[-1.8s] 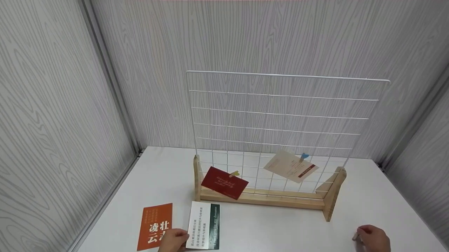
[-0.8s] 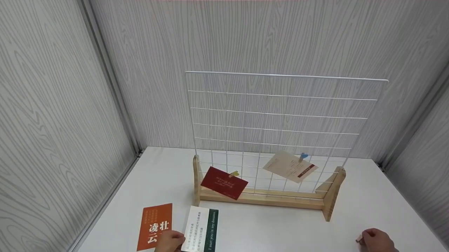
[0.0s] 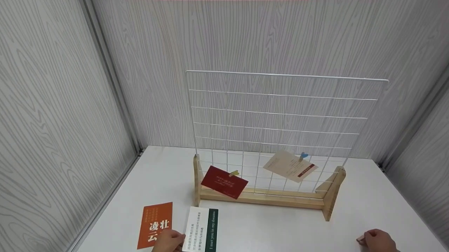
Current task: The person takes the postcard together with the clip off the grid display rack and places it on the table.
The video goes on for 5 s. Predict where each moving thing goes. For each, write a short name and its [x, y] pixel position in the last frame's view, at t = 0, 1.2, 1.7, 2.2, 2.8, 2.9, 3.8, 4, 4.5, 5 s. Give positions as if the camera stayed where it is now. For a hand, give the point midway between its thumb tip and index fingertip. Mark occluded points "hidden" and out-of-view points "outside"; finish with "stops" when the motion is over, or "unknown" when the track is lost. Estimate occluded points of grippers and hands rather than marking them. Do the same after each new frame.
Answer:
left hand: [182, 235] [175, 232] [165, 227] [164, 221] [170, 213] [171, 212] [189, 198] [193, 195] [199, 191] [201, 185]
right hand: [362, 232] [372, 235] unknown

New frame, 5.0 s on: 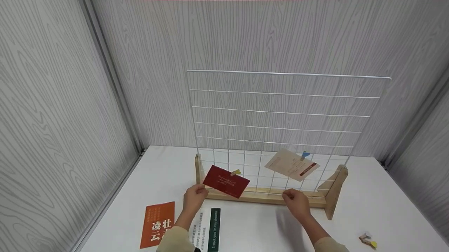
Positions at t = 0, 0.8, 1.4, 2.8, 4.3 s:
left hand: [203, 184] [207, 177] [208, 172] [208, 166] [209, 166]
right hand: [280, 191] [260, 180] [246, 175] [232, 170] [235, 171]

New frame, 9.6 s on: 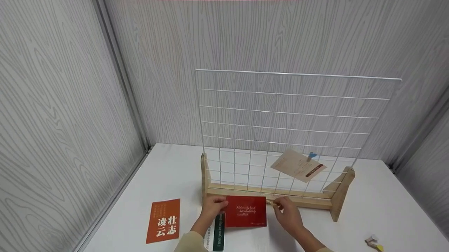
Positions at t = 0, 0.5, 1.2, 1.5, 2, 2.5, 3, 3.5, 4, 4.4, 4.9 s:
dark red postcard: [246, 211] [248, 217] [251, 222] [251, 223] [250, 226] stops
wooden clip with yellow heart: [271, 203] [282, 211] [306, 218] [318, 220] [335, 224] [349, 228] [357, 229] [361, 231] stops
left hand: [225, 197] [227, 201] [229, 206] [229, 208] [227, 210] [228, 212] [227, 213] [227, 214] [227, 213] [227, 213] [224, 210]
right hand: [270, 201] [280, 205] [306, 210] [318, 213] [337, 216] [352, 222] [362, 225] [368, 226] stops

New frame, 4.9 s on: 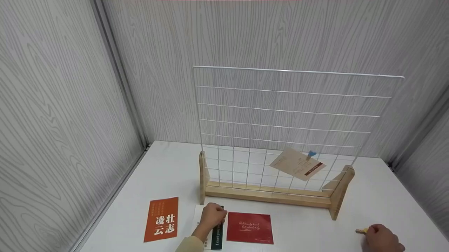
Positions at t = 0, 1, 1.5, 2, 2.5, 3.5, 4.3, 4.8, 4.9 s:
left hand: [223, 209] [220, 195] [226, 186] [233, 179] [242, 172] [259, 165] [263, 161] stops
right hand: [369, 227] [375, 208] [368, 190] [363, 179] [354, 169] [334, 157] [315, 151] [308, 151] [307, 151]

